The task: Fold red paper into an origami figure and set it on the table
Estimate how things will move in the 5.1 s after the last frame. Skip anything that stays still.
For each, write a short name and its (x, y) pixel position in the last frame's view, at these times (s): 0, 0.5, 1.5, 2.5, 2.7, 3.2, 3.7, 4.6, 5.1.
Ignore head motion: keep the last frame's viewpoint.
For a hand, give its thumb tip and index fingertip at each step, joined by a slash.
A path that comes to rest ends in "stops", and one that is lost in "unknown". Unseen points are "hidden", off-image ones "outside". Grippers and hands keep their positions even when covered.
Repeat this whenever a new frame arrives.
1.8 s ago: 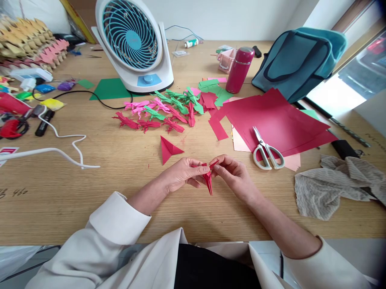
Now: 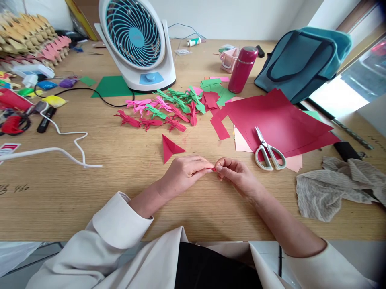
right hand: (214, 167)/(217, 173) (215, 169)/(218, 175) (215, 171)/(217, 174) (215, 175)/(216, 177) (214, 174)/(216, 178) (213, 174)/(216, 178) stops

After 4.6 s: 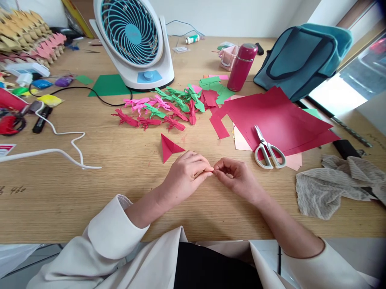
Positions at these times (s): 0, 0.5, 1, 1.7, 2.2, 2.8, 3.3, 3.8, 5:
left hand: (212, 171)/(212, 174) (213, 169)/(214, 172) (215, 171)/(214, 172) (215, 170)/(212, 172) (210, 167)/(208, 171) (211, 167)/(208, 171) (210, 168)/(209, 172) (209, 167)/(209, 172) (207, 165)/(210, 162)
right hand: (213, 172)/(214, 175) (214, 171)/(216, 174) (214, 172)/(216, 175) (215, 171)/(217, 176) (217, 167)/(218, 169) (218, 173)/(213, 173) (219, 172)/(214, 174) (221, 170)/(221, 172) (211, 174)/(210, 179)

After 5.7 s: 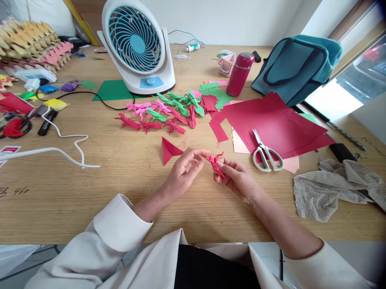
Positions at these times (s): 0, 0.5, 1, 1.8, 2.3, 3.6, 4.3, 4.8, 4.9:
red origami figure: (215, 165) (212, 174) (208, 166) (206, 176) (205, 177) (209, 170) (208, 173) stops
left hand: (204, 162)/(210, 154) (209, 172)/(208, 172) (213, 169)/(208, 168) (215, 173)/(208, 170) (214, 170)/(210, 170) (210, 171)/(211, 172) (213, 174)/(212, 174) stops
right hand: (218, 163)/(216, 168) (211, 171)/(207, 175) (207, 172)/(210, 175) (213, 168)/(212, 168) (213, 170)/(214, 171) (213, 169)/(213, 172) (213, 172)/(215, 177) stops

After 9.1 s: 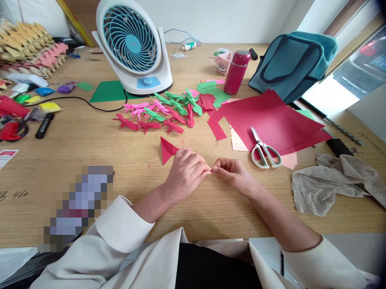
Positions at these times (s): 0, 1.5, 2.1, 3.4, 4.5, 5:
red origami figure: (210, 171) (210, 169) (203, 170) (204, 163) (207, 161) (207, 162)
right hand: (210, 168)/(215, 175) (213, 170)/(214, 173) (199, 174)/(205, 176) (208, 167)/(213, 152) (211, 162)/(212, 164) (213, 162)/(215, 168)

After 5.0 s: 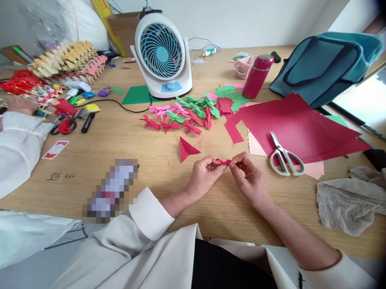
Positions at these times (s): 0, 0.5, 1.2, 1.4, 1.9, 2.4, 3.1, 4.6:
left hand: (229, 166)/(224, 168) (230, 164)/(223, 166) (228, 165)/(225, 165) (228, 165)/(224, 163) (230, 166)/(219, 164) (230, 167)/(223, 157) (226, 164)/(218, 163) (225, 163)/(220, 164)
right hand: (230, 163)/(232, 169) (230, 162)/(231, 165) (227, 164)/(229, 164) (227, 164)/(230, 163) (228, 165)/(231, 163) (229, 164)/(235, 159) (223, 161)/(229, 153) (223, 164)/(224, 163)

